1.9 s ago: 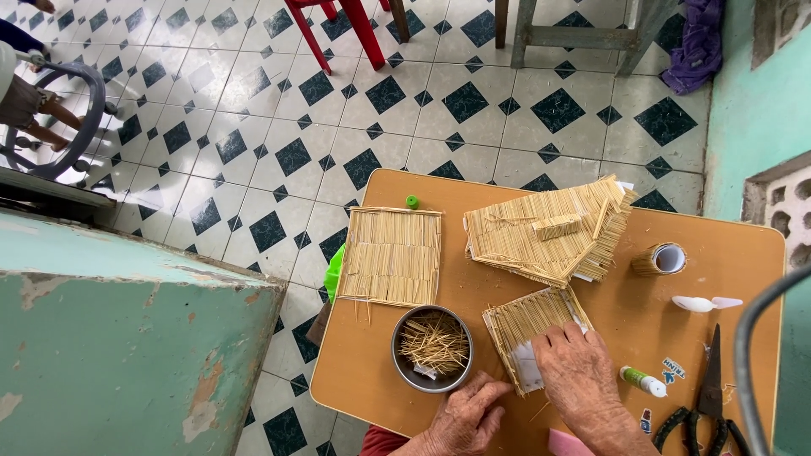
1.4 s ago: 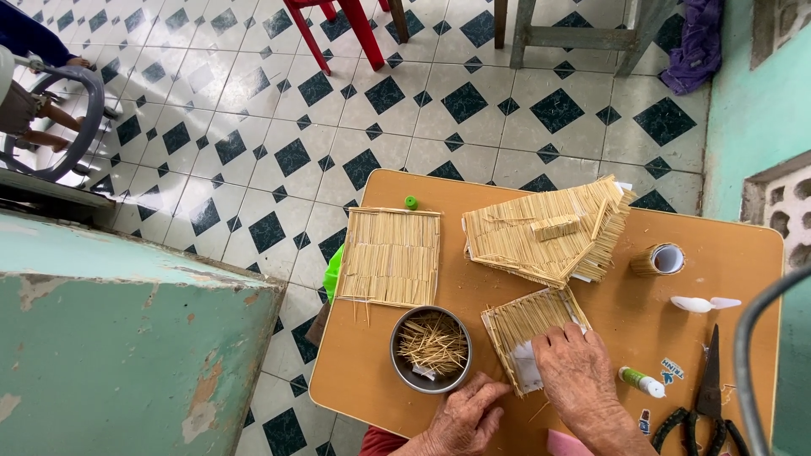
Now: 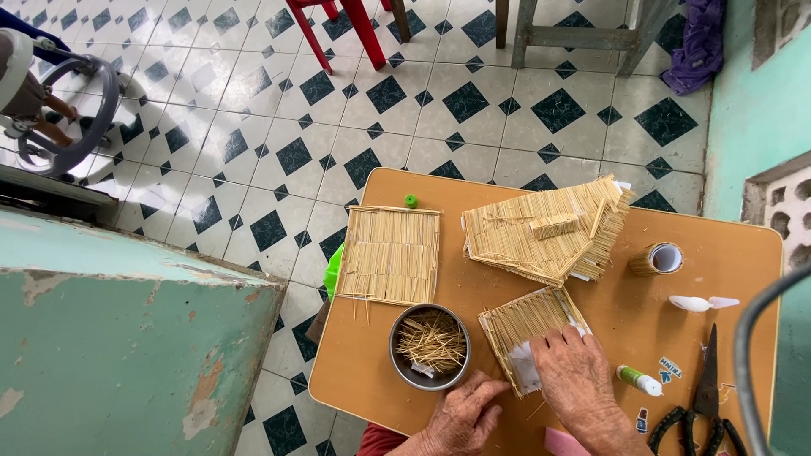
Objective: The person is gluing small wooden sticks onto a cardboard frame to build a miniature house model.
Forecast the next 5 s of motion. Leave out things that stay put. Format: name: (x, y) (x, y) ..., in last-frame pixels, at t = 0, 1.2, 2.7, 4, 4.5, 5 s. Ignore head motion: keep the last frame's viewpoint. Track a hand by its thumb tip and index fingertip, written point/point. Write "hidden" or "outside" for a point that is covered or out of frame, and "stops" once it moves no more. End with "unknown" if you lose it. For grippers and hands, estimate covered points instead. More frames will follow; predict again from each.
thin wooden stick: hidden (524, 361) (540, 404) (527, 395) stops
right hand: (552, 365)/(543, 347) (562, 366)/(550, 359) (554, 419)/(554, 419) (535, 401)/(531, 405) stops

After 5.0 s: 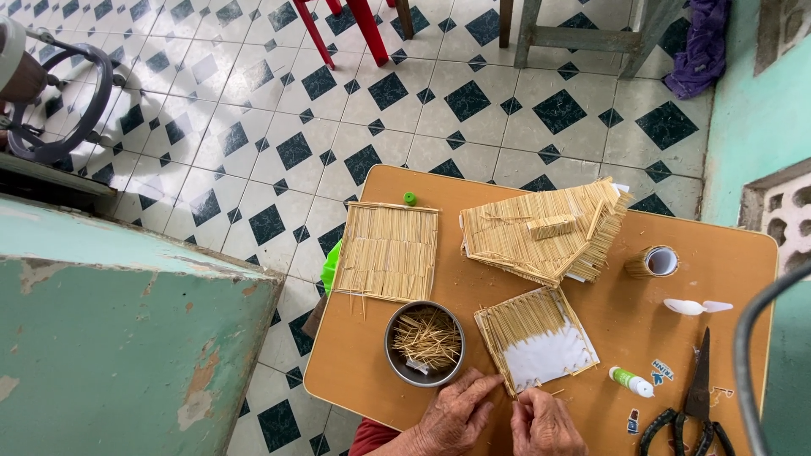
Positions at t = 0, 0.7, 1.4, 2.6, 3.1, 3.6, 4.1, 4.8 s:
thin wooden stick: (514, 395) (518, 399) (520, 401) (525, 407) (543, 394) (520, 378) (516, 374) hidden
right hand: (527, 396)/(520, 403) (525, 409)/(525, 410) (529, 413)/(528, 415) (542, 433)/(534, 439) (558, 414)/(552, 411) (525, 387)/(532, 368) (523, 390)/(526, 368) (525, 385)/(522, 362)

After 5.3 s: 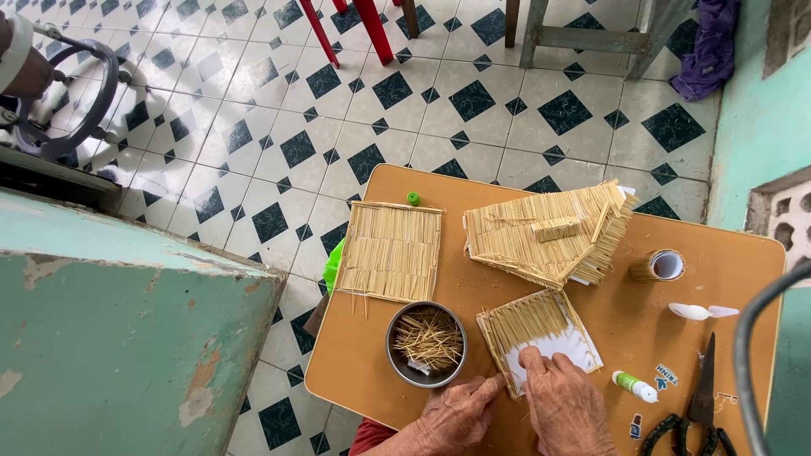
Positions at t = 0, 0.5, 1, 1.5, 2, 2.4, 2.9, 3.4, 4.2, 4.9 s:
right hand: (527, 390)/(526, 367) (525, 381)/(522, 364) (527, 385)/(532, 367) (517, 371)/(519, 360) (514, 375)/(518, 361) (522, 371)/(526, 358) (521, 364)/(524, 345) (512, 360)/(518, 340) (524, 371)/(507, 356) (540, 378)/(512, 360)

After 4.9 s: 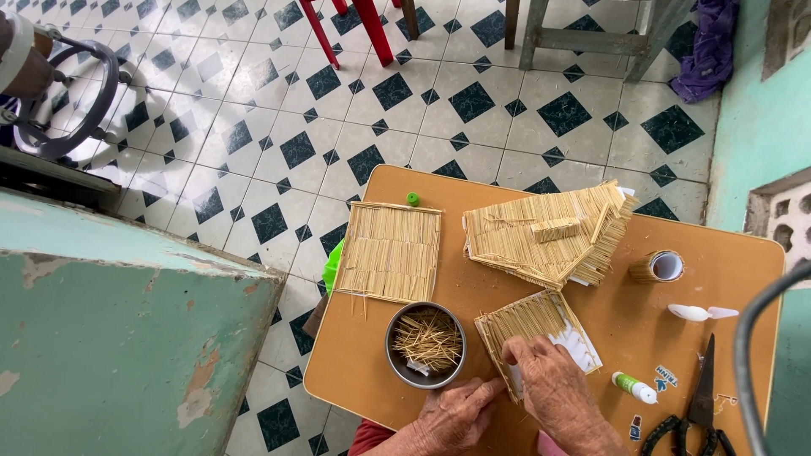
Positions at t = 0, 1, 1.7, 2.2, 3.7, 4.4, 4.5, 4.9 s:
thin wooden stick: hidden (531, 411) (531, 411) (532, 411) (525, 404) (522, 399) stops
right hand: (540, 379)/(512, 361) (558, 402)/(557, 395) (522, 417)/(543, 398) (536, 414)/(544, 395) (530, 407)/(532, 413) (525, 397)/(533, 405) stops

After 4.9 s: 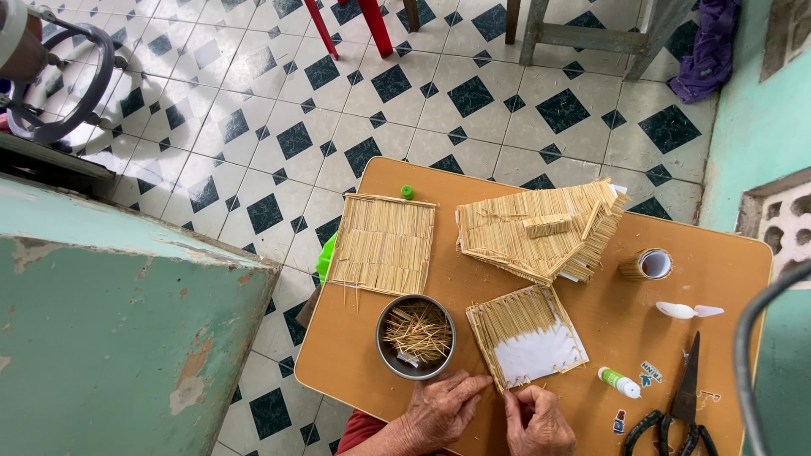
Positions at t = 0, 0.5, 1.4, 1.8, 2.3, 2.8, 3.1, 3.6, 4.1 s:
right hand: (511, 386)/(522, 400) (516, 396)/(524, 398) (521, 406)/(526, 394) (513, 423)/(524, 401) (504, 363)/(516, 352) (504, 363)/(509, 352) (510, 369)/(508, 355) (505, 360)/(511, 349) (505, 350)/(512, 345)

